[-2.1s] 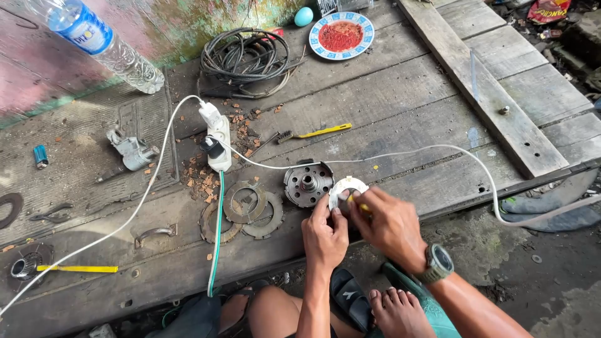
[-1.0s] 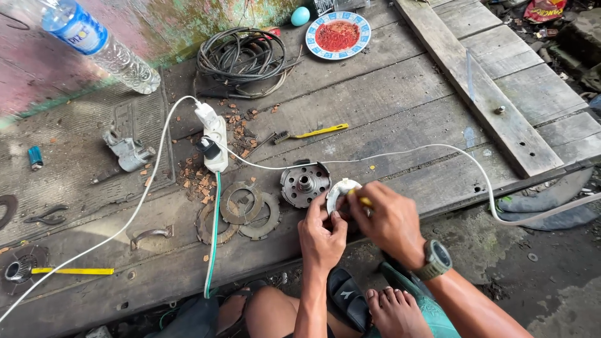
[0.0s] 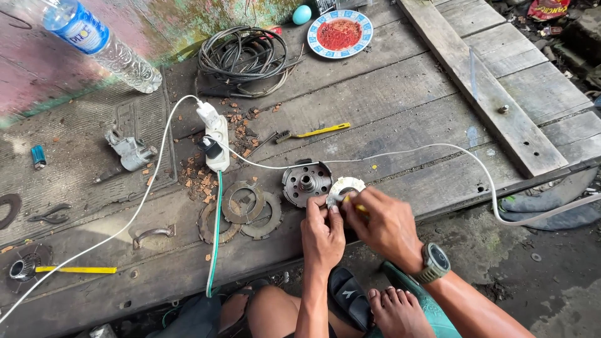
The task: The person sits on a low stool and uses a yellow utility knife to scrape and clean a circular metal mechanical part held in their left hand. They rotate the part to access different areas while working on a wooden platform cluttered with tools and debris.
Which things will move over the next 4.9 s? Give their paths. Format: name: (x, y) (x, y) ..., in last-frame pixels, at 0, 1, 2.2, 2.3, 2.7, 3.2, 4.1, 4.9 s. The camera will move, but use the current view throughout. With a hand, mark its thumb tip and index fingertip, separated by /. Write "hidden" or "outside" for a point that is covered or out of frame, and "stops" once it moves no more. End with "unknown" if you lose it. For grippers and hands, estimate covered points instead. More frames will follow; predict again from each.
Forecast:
right hand: (345, 205)/(354, 211) (346, 207)/(357, 210) (353, 196)/(360, 202) (345, 211)/(351, 215) (348, 200)/(358, 206) (345, 205)/(354, 210) (350, 198)/(359, 203) (345, 206)/(352, 213)

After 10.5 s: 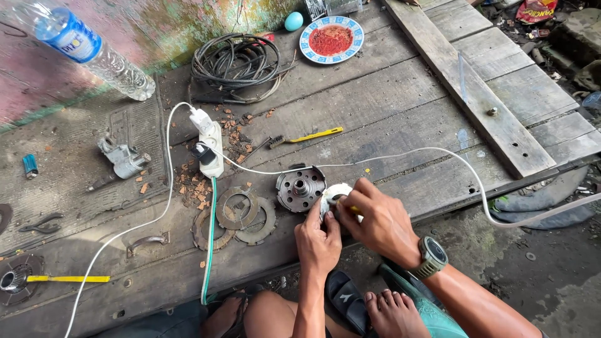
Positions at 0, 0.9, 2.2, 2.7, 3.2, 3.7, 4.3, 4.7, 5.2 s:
toothed metal clutch plate ring: (337, 201) (337, 202) (337, 203) (338, 202) (319, 204) (350, 202) (353, 207) stops
yellow utility knife: (352, 208) (354, 204) (352, 207) (355, 201) (398, 197) (420, 200) (373, 201) stops
left hand: (328, 215)/(329, 196) (328, 216)/(331, 198) (328, 215)/(330, 200) (327, 215)/(331, 199) (321, 213)/(322, 202) (339, 211)/(341, 200) (340, 217)/(346, 208) stops
right hand: (338, 208)/(349, 210) (340, 201)/(351, 207) (336, 204)/(350, 209) (343, 197)/(351, 203) (387, 197)/(396, 197) (411, 203)/(410, 199) (361, 201)/(369, 204) stops

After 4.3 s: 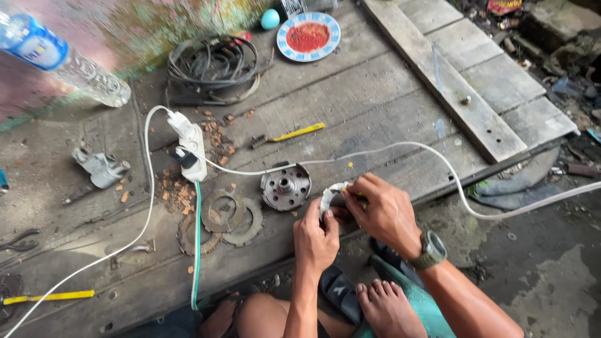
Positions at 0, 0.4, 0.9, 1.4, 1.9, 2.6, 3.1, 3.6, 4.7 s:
toothed metal clutch plate ring: (337, 200) (338, 201) (336, 201) (337, 201) (336, 203) (334, 197) (344, 214) (346, 212) (349, 211)
yellow utility knife: (357, 193) (358, 192) (358, 197) (357, 198) (356, 196) (346, 203) (422, 189) (466, 235) (379, 204)
left hand: (326, 211)/(331, 202) (325, 212)/(331, 198) (326, 214)/(332, 202) (325, 213)/(330, 200) (326, 213)/(331, 201) (326, 211)/(332, 202) (329, 213)/(337, 211) (333, 209)/(342, 209) (339, 219)/(343, 203)
right hand: (345, 194)/(353, 197) (345, 193)/(354, 194) (346, 195)/(355, 197) (345, 194)/(353, 197) (346, 191)/(355, 195) (334, 203)/(343, 204) (407, 193)/(408, 186) (452, 246)/(458, 240) (367, 206)/(372, 199)

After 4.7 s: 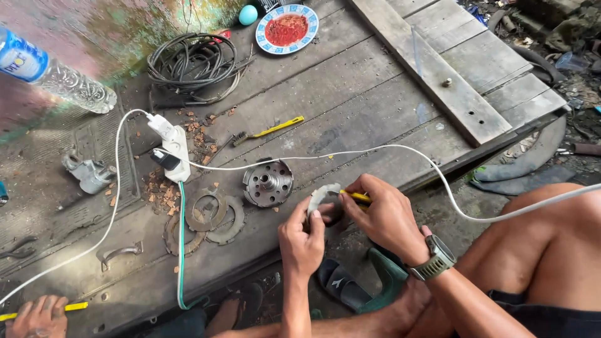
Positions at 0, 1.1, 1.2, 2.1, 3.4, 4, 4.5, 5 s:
yellow utility knife: (357, 195) (339, 201) (346, 192) (344, 193) (343, 197) (334, 207) (336, 205) (338, 202)
right hand: (345, 198)/(351, 190) (327, 201)/(339, 205) (334, 191)/(347, 196) (334, 193)/(345, 198) (333, 195)/(344, 201) (326, 207)/(337, 213) (329, 204)/(340, 209) (332, 201)/(343, 208)

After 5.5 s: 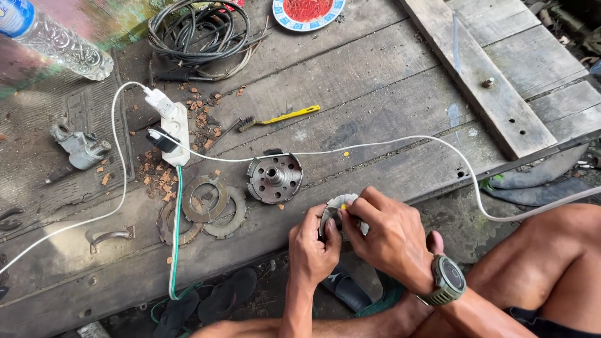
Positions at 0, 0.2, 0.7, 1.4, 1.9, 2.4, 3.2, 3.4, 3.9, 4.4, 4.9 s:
yellow utility knife: (352, 213) (354, 209) (353, 212) (357, 202) (352, 209) (358, 203) (355, 209) (358, 207) (357, 211) (359, 209) (355, 213)
right hand: (342, 212)/(354, 216) (345, 208)/(357, 216) (344, 211)/(356, 216) (347, 203)/(362, 209) (340, 209)/(355, 215) (347, 203)/(362, 209) (343, 207)/(360, 215) (347, 205)/(366, 216) (344, 210)/(362, 220) (347, 205)/(366, 217) (342, 212)/(357, 217)

